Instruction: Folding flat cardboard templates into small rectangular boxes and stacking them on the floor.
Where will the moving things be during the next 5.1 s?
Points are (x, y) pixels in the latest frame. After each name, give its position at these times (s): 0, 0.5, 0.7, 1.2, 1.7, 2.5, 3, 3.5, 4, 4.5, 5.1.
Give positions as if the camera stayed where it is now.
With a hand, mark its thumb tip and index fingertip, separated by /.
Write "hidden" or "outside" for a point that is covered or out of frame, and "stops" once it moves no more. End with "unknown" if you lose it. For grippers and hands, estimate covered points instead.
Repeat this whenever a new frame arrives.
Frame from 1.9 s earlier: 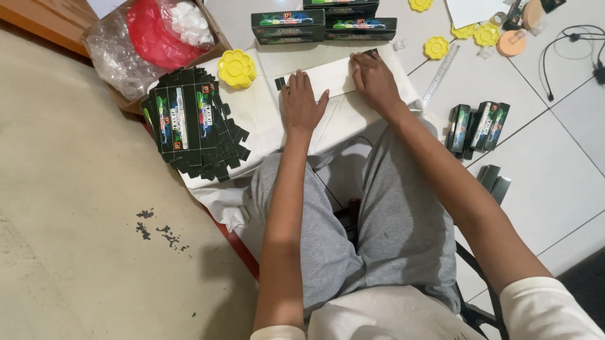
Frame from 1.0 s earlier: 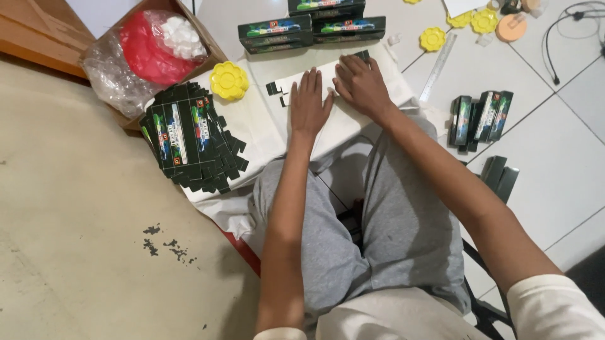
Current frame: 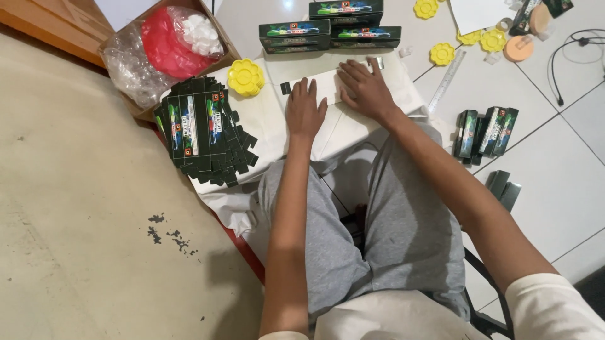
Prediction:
dark green cardboard box template with white back: (332, 84) (330, 84) (330, 85) (332, 87) (331, 90) (336, 92) (333, 90) (333, 85) (334, 86) (332, 106) (334, 114)
left hand: (324, 100)/(312, 81) (328, 98)/(309, 82) (328, 99)/(309, 83) (327, 102)/(311, 83) (321, 113)/(316, 90) (334, 99)/(330, 94) (333, 108)/(332, 88) (336, 107)/(331, 91) (333, 108)/(330, 93) (335, 111)/(329, 96) (340, 112)/(338, 105)
right hand: (343, 89)/(339, 69) (337, 92)/(330, 76) (355, 80)/(352, 72) (357, 92)/(349, 80) (351, 111)/(342, 86) (351, 76)/(351, 76) (359, 69)/(355, 57) (341, 101)/(330, 82) (342, 98)/(331, 80) (340, 101)/(345, 105) (343, 108)/(333, 85)

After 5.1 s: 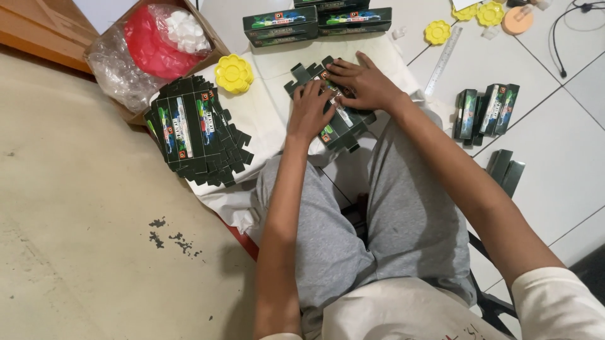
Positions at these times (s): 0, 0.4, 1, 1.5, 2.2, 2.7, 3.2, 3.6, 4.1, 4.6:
dark green cardboard box template with white back: (329, 106) (325, 103) (321, 90) (320, 84) (324, 84) (324, 80) stops
left hand: (334, 103)/(332, 95) (335, 102)/(324, 85) (331, 99)/(331, 79) (328, 101)/(320, 85) (341, 114)/(335, 94) (341, 112)/(335, 93) (340, 107)/(330, 94) (334, 98)/(331, 109) (327, 98)/(311, 79) (317, 95)/(308, 77)
right hand: (337, 99)/(326, 75) (342, 89)/(347, 84) (338, 100)/(329, 69) (335, 85)/(342, 68) (334, 71)/(332, 44) (339, 60)/(335, 55) (335, 78)/(327, 75) (338, 92)/(327, 82) (333, 96)/(328, 87) (328, 96)/(317, 79)

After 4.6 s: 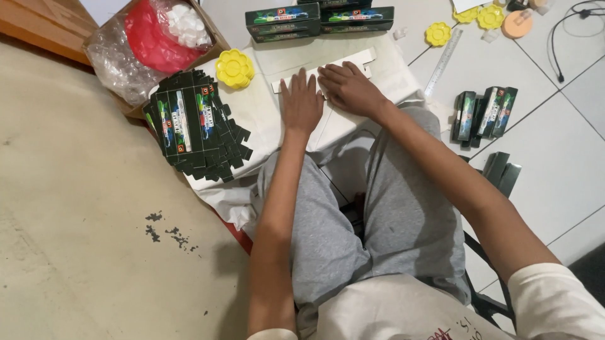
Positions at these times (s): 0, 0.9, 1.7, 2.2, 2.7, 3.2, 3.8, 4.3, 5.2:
left hand: (319, 93)/(310, 75) (320, 95)/(314, 75) (325, 91)/(311, 71) (331, 91)/(329, 64) (324, 95)/(316, 66) (314, 98)/(308, 74) (324, 94)/(307, 75) (325, 89)/(305, 75) (335, 93)/(327, 65)
right hand: (330, 95)/(320, 78) (323, 88)/(316, 68) (351, 72)/(349, 50) (337, 88)/(327, 66) (338, 86)/(329, 68) (336, 86)/(329, 68) (323, 81)/(313, 73) (346, 65)/(343, 62) (340, 83)/(344, 58)

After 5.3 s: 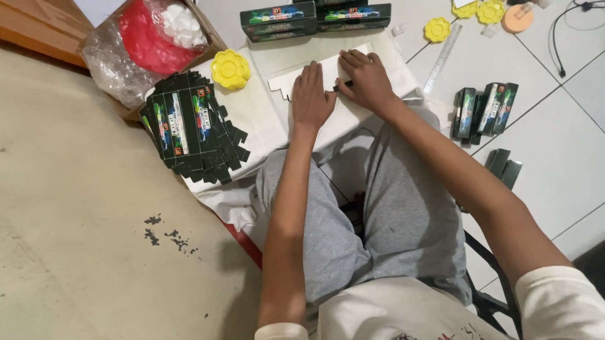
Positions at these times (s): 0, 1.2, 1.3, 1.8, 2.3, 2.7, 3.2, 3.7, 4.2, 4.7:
left hand: (327, 90)/(317, 65) (311, 89)/(301, 70) (314, 89)/(299, 70) (317, 87)/(295, 71) (316, 87)/(295, 74) (337, 91)/(327, 65) (326, 88)/(309, 69) (316, 89)/(299, 71) (315, 90)/(301, 70) (318, 85)/(298, 70)
right hand: (339, 79)/(342, 55) (328, 85)/(312, 69) (322, 87)/(311, 69) (336, 74)/(329, 61) (343, 75)/(339, 58) (338, 74)/(340, 56) (343, 72)/(341, 56) (347, 72)/(341, 56) (319, 87)/(311, 68) (330, 63)/(326, 61)

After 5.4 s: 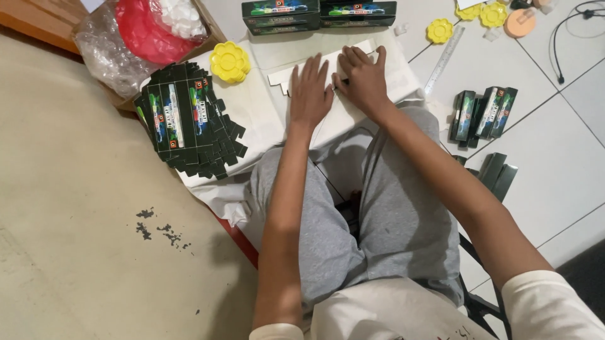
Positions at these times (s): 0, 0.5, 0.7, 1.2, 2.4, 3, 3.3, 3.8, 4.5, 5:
left hand: (328, 87)/(325, 61) (333, 90)/(326, 60) (329, 92)/(319, 62) (320, 87)/(308, 65) (320, 85)/(308, 64) (319, 85)/(306, 67) (330, 85)/(326, 59) (331, 84)/(323, 62) (312, 89)/(302, 69) (317, 87)/(302, 66)
right hand: (336, 74)/(342, 55) (338, 73)/(344, 53) (338, 73)/(345, 52) (340, 71)/(344, 52) (326, 74)/(320, 61) (348, 65)/(347, 49) (340, 75)/(345, 54) (341, 72)/(347, 53) (344, 69)/(348, 54) (327, 76)/(318, 60)

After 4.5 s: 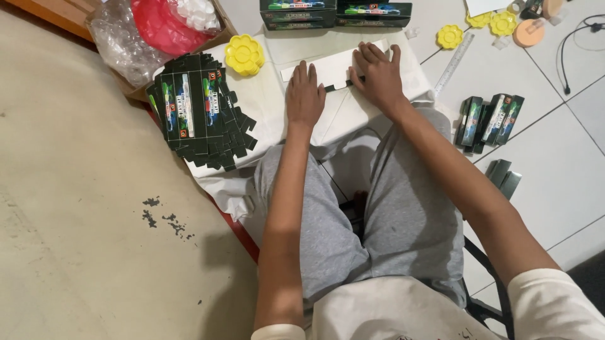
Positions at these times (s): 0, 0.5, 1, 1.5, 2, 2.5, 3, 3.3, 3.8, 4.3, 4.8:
left hand: (320, 86)/(310, 66) (325, 85)/(310, 63) (326, 79)/(306, 65) (324, 79)/(306, 68) (344, 82)/(339, 57) (325, 85)/(316, 62) (325, 84)/(311, 63) (327, 83)/(314, 64) (328, 81)/(312, 63) (330, 80)/(311, 65) (342, 83)/(337, 59)
right hand: (352, 68)/(357, 53) (335, 74)/(327, 57) (340, 66)/(334, 56) (353, 65)/(350, 49) (346, 75)/(351, 53) (348, 71)/(352, 54) (351, 70)/(352, 55) (344, 72)/(339, 52) (334, 75)/(328, 60) (363, 61)/(361, 60) (346, 75)/(355, 56)

